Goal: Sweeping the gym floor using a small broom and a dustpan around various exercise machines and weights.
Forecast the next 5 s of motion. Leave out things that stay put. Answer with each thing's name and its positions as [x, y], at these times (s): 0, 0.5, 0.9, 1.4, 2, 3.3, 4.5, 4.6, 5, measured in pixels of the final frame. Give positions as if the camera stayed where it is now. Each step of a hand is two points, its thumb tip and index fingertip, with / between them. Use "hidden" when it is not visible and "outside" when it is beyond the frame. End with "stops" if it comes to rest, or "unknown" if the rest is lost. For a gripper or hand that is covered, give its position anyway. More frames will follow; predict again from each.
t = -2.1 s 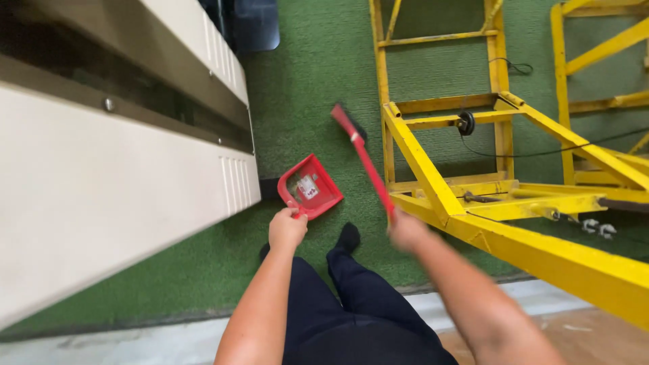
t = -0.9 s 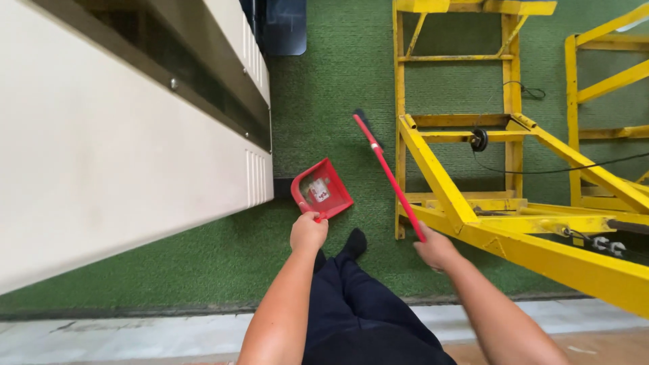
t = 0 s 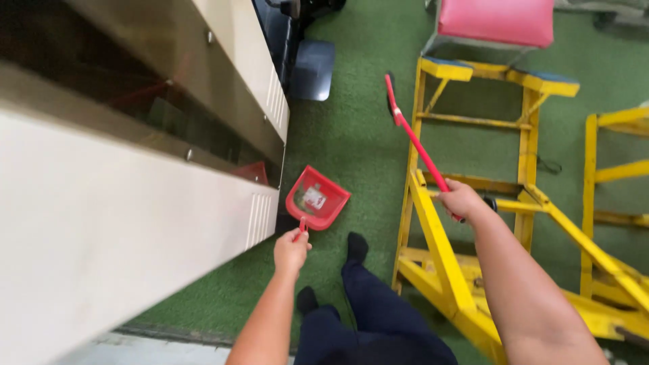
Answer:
red dustpan: [315, 201] [320, 190] [319, 191] [313, 192] [307, 196] [311, 186] [357, 78] [356, 66] [359, 53]
small red broom with black bristles: [418, 145] [377, 206] [396, 135] [373, 184] [355, 200] [360, 163] outside outside [400, 40]
left hand: [306, 233]/[302, 230] [326, 214]/[319, 214] [317, 223]/[310, 222] [316, 217]/[309, 217] [306, 217]/[301, 214] [335, 200]/[329, 205] [362, 100]/[357, 105] [363, 93]/[359, 98] [362, 64]/[357, 71]
right hand: [435, 196]/[440, 181] [428, 245]/[418, 228] [423, 184]/[422, 174] [438, 219]/[431, 201] [403, 237]/[399, 225] [420, 155]/[407, 149] [483, 1]/outside outside [459, 48]/[446, 47]

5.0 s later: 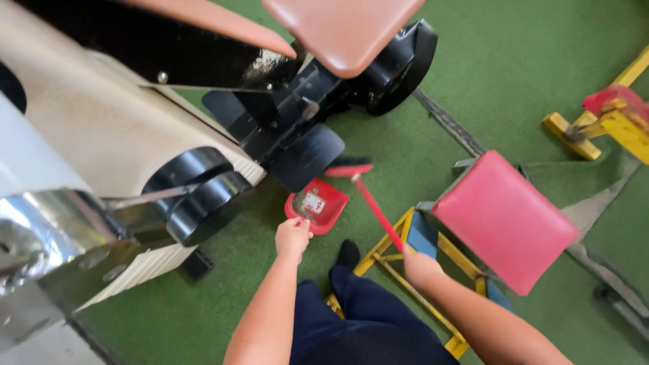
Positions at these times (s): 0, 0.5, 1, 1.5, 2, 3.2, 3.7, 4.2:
red dustpan: [315, 207] [314, 205] [312, 207] [311, 204] [313, 201] [310, 205] [307, 208] [279, 231]
small red broom with black bristles: [375, 209] [427, 182] [397, 223] [437, 208] [378, 198] [398, 192] [395, 230] [391, 199]
left hand: [308, 221]/[304, 219] [305, 225]/[300, 222] [295, 231]/[292, 227] [307, 229]/[302, 225] [306, 235]/[300, 230] [306, 230]/[301, 227] [288, 243]/[284, 238] [261, 270]/[258, 263]
right hand: [411, 262]/[407, 248] [457, 239]/[460, 220] [453, 273]/[448, 255] [465, 249]/[469, 258] [395, 249]/[399, 230] [415, 241]/[415, 220] [458, 278]/[458, 268] [413, 254]/[419, 245]

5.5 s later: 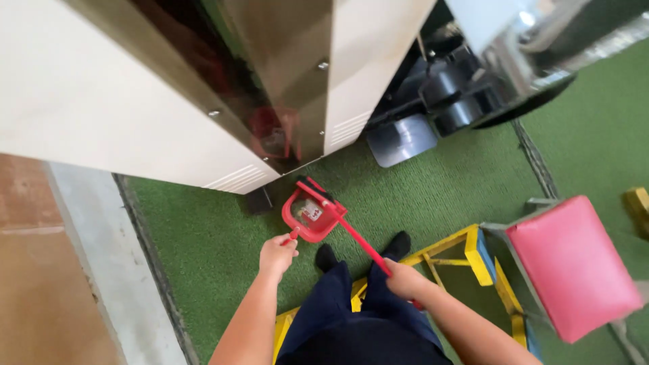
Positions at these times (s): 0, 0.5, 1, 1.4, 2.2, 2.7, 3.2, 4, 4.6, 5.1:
red dustpan: [308, 215] [292, 220] [289, 226] [264, 257] [216, 264] [197, 270] [190, 280] [154, 303] [144, 294] [91, 228]
small red broom with black bristles: [359, 238] [380, 199] [391, 214] [389, 185] [371, 204] [264, 270] [321, 236] [171, 191] [202, 227] [136, 176]
left hand: [295, 241]/[292, 236] [278, 258]/[277, 254] [270, 274]/[268, 267] [247, 305]/[247, 300] [201, 304]/[202, 299] [203, 297]/[203, 289] [196, 317]/[194, 308] [160, 351]/[163, 345] [146, 331]/[150, 329] [94, 284]/[98, 281]
right hand: [391, 278]/[386, 257] [392, 235]/[398, 229] [434, 237]/[427, 219] [409, 203]/[418, 207] [408, 222]/[404, 204] [304, 285]/[299, 277] [348, 255]/[350, 252] [212, 203]/[210, 192] [238, 219]/[233, 210] [173, 199]/[177, 195]

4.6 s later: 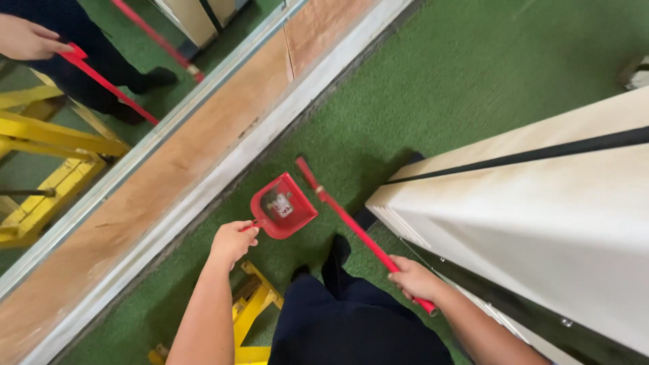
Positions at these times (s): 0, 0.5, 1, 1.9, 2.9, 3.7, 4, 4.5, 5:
red dustpan: [282, 207] [332, 146] [356, 88] [289, 69] outside outside outside outside outside
small red broom with black bristles: [361, 233] [398, 171] [412, 127] [334, 171] [541, 39] outside outside outside outside
left hand: [256, 230]/[253, 225] [288, 176]/[285, 170] [325, 107]/[323, 105] [283, 104]/[283, 104] outside outside outside outside outside
right hand: [391, 276]/[389, 256] [393, 217]/[393, 213] [391, 175]/[405, 167] [335, 256]/[350, 231] [508, 78]/[509, 83] outside [641, 2]/[633, 23] outside outside

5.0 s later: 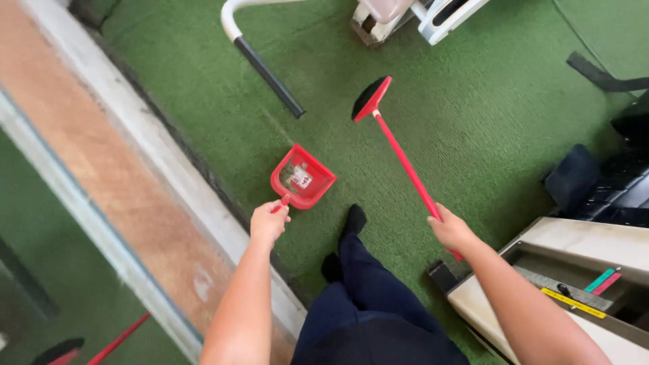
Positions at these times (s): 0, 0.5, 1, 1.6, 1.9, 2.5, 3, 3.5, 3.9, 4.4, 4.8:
red dustpan: [301, 178] [300, 146] [291, 138] [309, 139] [394, 123] [507, 107] [519, 91] [513, 6] outside outside outside
small red broom with black bristles: [408, 166] [362, 174] [343, 166] [416, 200] [494, 229] [529, 214] [555, 154] [584, 107] [500, 57] outside outside
left hand: [286, 207]/[285, 203] [292, 161]/[288, 159] [282, 156]/[279, 154] [273, 151]/[276, 148] [353, 128]/[353, 125] [486, 117]/[479, 113] [487, 74]/[480, 76] [485, 7]/[477, 12] outside outside outside
right hand: [428, 219]/[435, 205] [406, 221]/[405, 202] [375, 221]/[374, 199] [427, 261]/[433, 250] [485, 280]/[489, 277] [496, 234]/[499, 241] [562, 204]/[558, 200] [555, 124]/[555, 131] [496, 88]/[504, 84] [641, 51]/outside outside

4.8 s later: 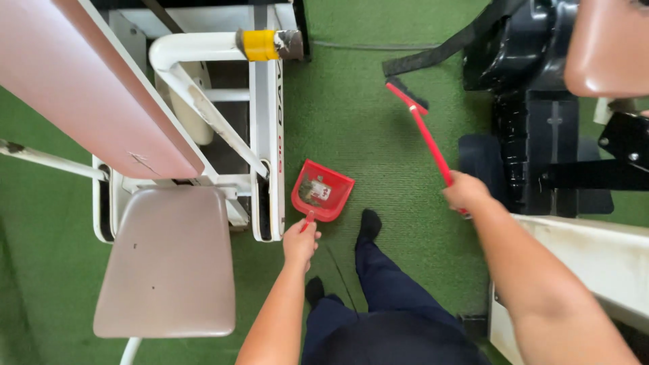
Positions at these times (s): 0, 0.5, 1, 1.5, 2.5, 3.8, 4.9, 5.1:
red dustpan: [320, 193] [324, 174] [329, 172] [321, 177] [308, 122] [293, 89] [310, 101] [327, 72]
small red broom with black bristles: [431, 144] [402, 176] [386, 182] [397, 133] [370, 68] [310, 52] [368, 93] [410, 49]
left hand: [314, 223]/[313, 220] [317, 200]/[315, 199] [320, 198]/[317, 198] [315, 204]/[314, 202] [293, 168]/[293, 166] [291, 127]/[289, 130] [307, 141]/[304, 142] [323, 121]/[317, 122]
right hand: [444, 192]/[445, 178] [453, 221]/[446, 196] [428, 222]/[417, 205] [421, 174]/[420, 153] [411, 109]/[405, 87] [348, 81]/[340, 71] [423, 111]/[407, 96] [462, 79]/[450, 61]

